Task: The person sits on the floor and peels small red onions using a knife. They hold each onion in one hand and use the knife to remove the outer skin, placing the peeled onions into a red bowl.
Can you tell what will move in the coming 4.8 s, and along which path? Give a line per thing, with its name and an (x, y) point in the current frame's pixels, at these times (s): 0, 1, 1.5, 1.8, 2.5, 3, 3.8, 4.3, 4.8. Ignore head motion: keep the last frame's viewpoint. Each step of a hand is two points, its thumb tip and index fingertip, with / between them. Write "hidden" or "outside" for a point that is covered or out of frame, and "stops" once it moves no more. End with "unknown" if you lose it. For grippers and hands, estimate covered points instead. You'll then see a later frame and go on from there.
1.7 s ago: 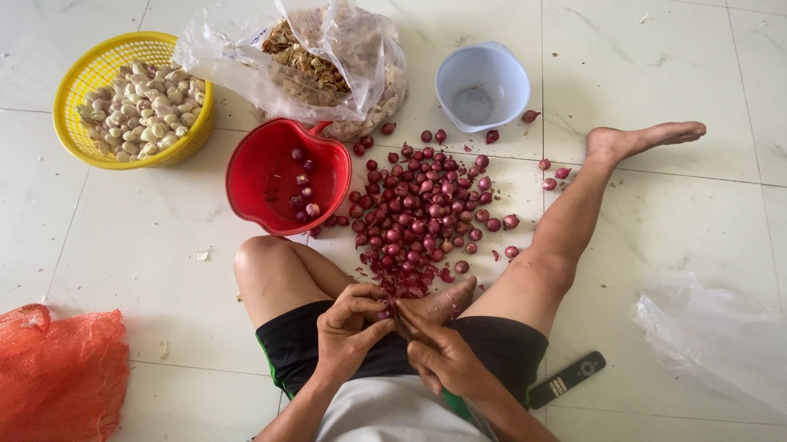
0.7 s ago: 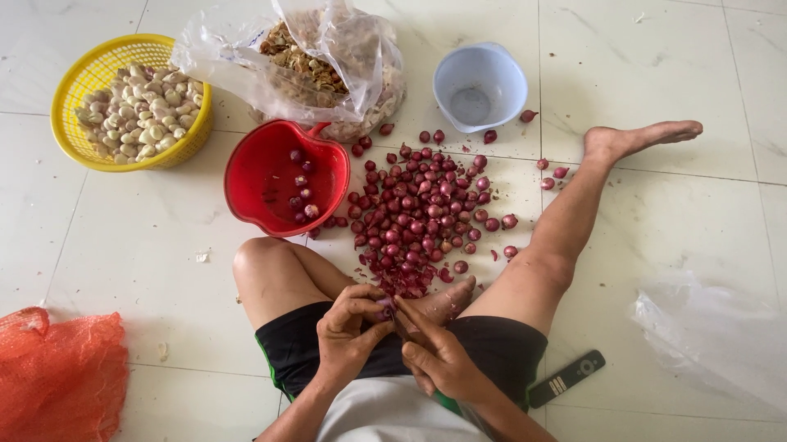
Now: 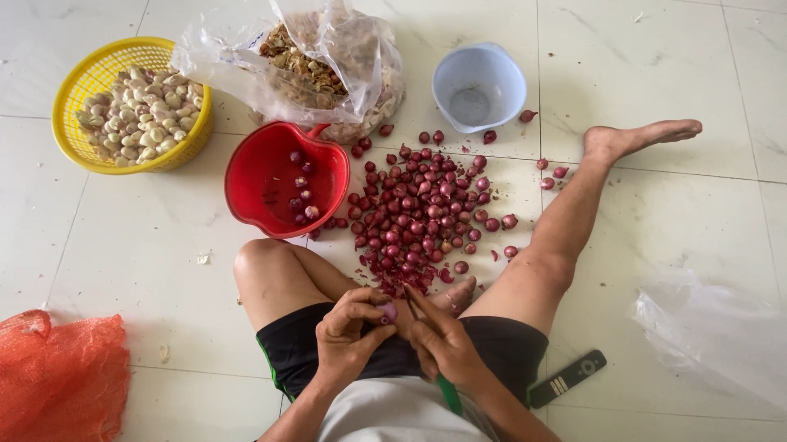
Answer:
small red onion: (386, 312) (384, 307) (386, 307) (390, 309) (311, 204) stops
small red onion: (342, 223) (342, 223) (342, 223) (342, 223) (342, 223) (330, 231) (387, 291) stops
left hand: (392, 331)/(383, 321) (386, 324)/(372, 302) (379, 315)/(381, 297) (380, 314)/(382, 297) (345, 247)/(331, 241) (341, 246)/(330, 236) (387, 312)/(392, 296) (389, 314)/(391, 298) (383, 315)/(384, 286)
right hand: (415, 328)/(410, 285) (407, 348)/(400, 296) (408, 338)/(394, 293) (417, 327)/(400, 295) (419, 306)/(409, 289) (415, 306)/(406, 285) (415, 327)/(399, 295) (402, 339)/(397, 298) (430, 310)/(421, 289)

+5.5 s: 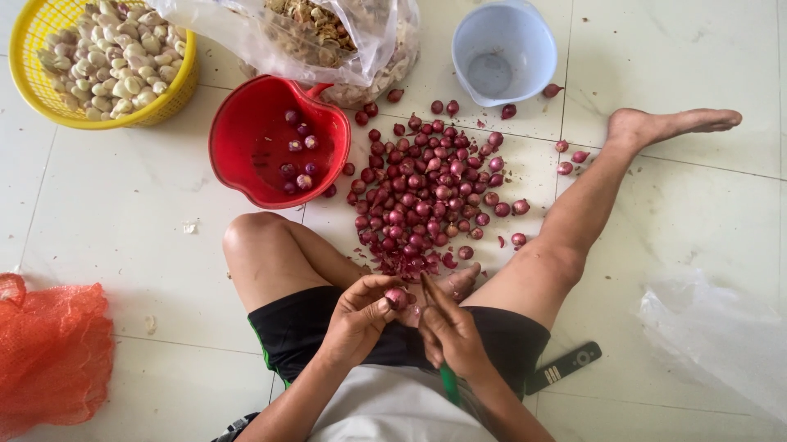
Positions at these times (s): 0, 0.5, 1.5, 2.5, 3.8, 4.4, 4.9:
green-handled knife: (439, 346) (428, 351) (433, 352) (437, 349) (427, 357) (423, 357) (429, 351)
left hand: (386, 303)/(392, 281) (399, 313)/(393, 285) (395, 312)/(391, 284) (387, 299)/(388, 281) (405, 319)/(393, 297) (403, 325)/(388, 297) (398, 321)/(384, 294)
right hand: (428, 312)/(421, 273) (410, 337)/(408, 285) (425, 314)/(414, 293) (428, 315)/(419, 277) (421, 333)/(407, 284) (410, 350)/(405, 296) (416, 334)/(411, 292)

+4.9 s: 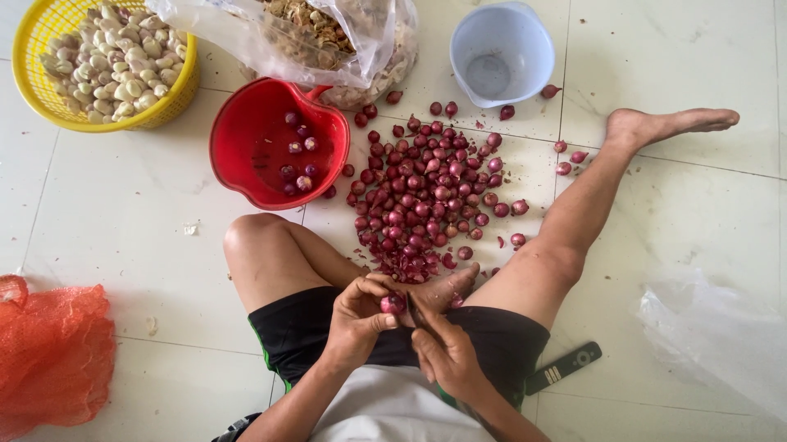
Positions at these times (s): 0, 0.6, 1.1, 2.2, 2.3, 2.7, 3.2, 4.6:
green-handled knife: (428, 354) (436, 354) (448, 346) (441, 354) (438, 354) (447, 348) (439, 356) (444, 332)
small red onion: (392, 304) (398, 298) (391, 297) (395, 298) (394, 298) (394, 301) (394, 291) (300, 180)
left hand: (397, 323)/(382, 296) (390, 311)/(388, 285) (386, 302)/(394, 281) (391, 303)/(385, 285) (387, 298)/(390, 282) (393, 304)/(393, 281) (386, 291)/(391, 276) (314, 195)/(291, 169)
right hand: (415, 337)/(410, 295) (426, 329)/(415, 288) (446, 304)/(441, 269) (430, 318)/(420, 280) (426, 324)/(413, 284) (439, 313)/(431, 275) (419, 334)/(417, 277) (430, 295)/(434, 263)

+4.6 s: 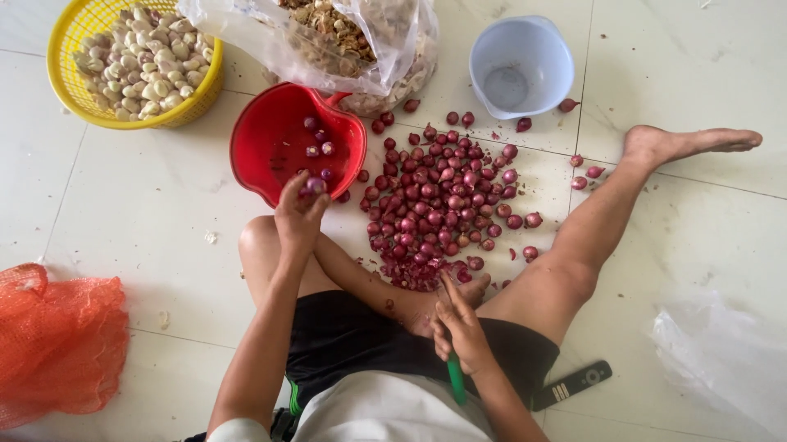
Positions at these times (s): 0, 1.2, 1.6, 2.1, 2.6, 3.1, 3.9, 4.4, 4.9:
green-handled knife: (451, 344) (446, 356) (445, 356) (441, 360) (458, 352) (458, 356) (444, 356) (452, 355) (472, 351)
small red onion: (316, 185) (315, 143) stops
small red onion: (343, 196) (418, 294) (424, 303) (421, 310) (419, 307) (421, 292) (420, 302) (425, 310) (420, 303)
left hand: (328, 200)/(307, 174) (415, 309)/(415, 284) (420, 319)/(420, 294) (419, 326)/(417, 302) (406, 312)/(414, 289) (404, 300)/(412, 274) (419, 316)/(418, 291) (416, 323)/(422, 294) (412, 313)/(416, 282)
right hand: (439, 306)/(444, 273) (426, 334)/(427, 282) (433, 344)/(425, 298) (430, 339)/(420, 312) (460, 306)/(443, 292) (450, 328)/(437, 287) (432, 338)/(427, 293) (448, 315)/(434, 294) (471, 305)/(465, 281)

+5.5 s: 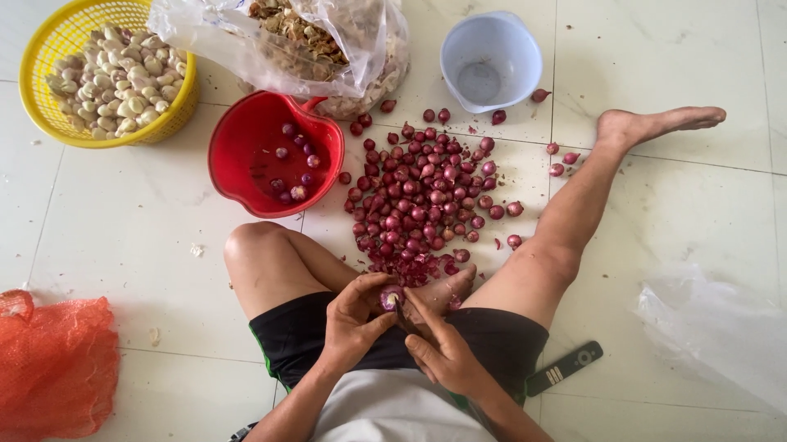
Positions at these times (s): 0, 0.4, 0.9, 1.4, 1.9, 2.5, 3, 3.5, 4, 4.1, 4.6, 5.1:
green-handled knife: (424, 354) (422, 352) (431, 354) (439, 339) (425, 350) (426, 350) (439, 348) (427, 355) (425, 353) (423, 353) (439, 344) (427, 353)
left hand: (397, 318)/(388, 279) (397, 319)/(385, 281) (391, 316)/(387, 279) (380, 305)/(389, 280) (382, 301)/(390, 281) (378, 299)/(390, 289) (379, 299)/(389, 293) (382, 300)/(387, 292) (389, 304)/(386, 289) (388, 304)/(386, 290) (395, 319)/(392, 295) (383, 307)/(387, 281)
right hand: (406, 340)/(404, 291) (406, 337)/(401, 296) (417, 323)/(400, 291) (424, 310)/(421, 271) (402, 345)/(401, 291) (404, 346)/(397, 297) (421, 327)/(419, 285) (408, 347)/(397, 296) (408, 338)/(398, 294) (409, 338)/(397, 294) (425, 313)/(424, 272) (409, 347)/(406, 290)

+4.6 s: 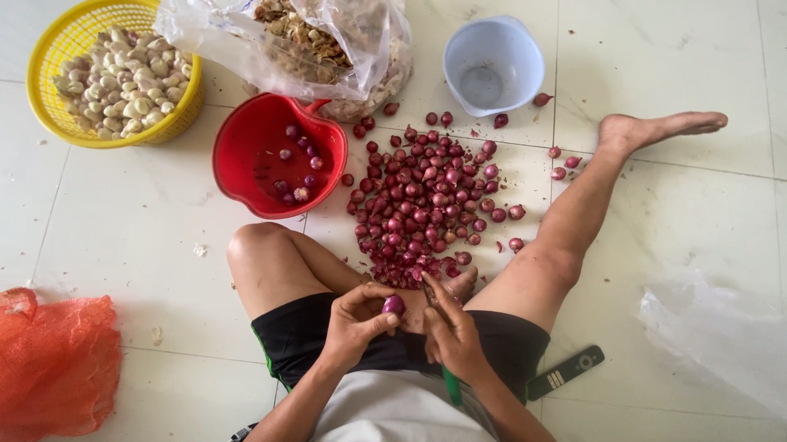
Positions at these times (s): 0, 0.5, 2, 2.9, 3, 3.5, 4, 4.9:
green-handled knife: (440, 345) (429, 354) (424, 356) (429, 355) (430, 355) (431, 355) (439, 346) (427, 357)
left hand: (397, 320)/(394, 296) (385, 307)/(389, 282) (390, 312)/(374, 293) (384, 301)/(386, 283) (387, 305)/(386, 287) (386, 305)/(386, 287) (382, 302)/(374, 294) (389, 321)/(387, 282)
right hand: (427, 314)/(426, 274) (411, 347)/(408, 291) (409, 336)/(400, 292) (412, 340)/(409, 284) (412, 336)/(406, 287) (413, 335)/(402, 294) (426, 316)/(425, 276) (408, 339)/(400, 296)

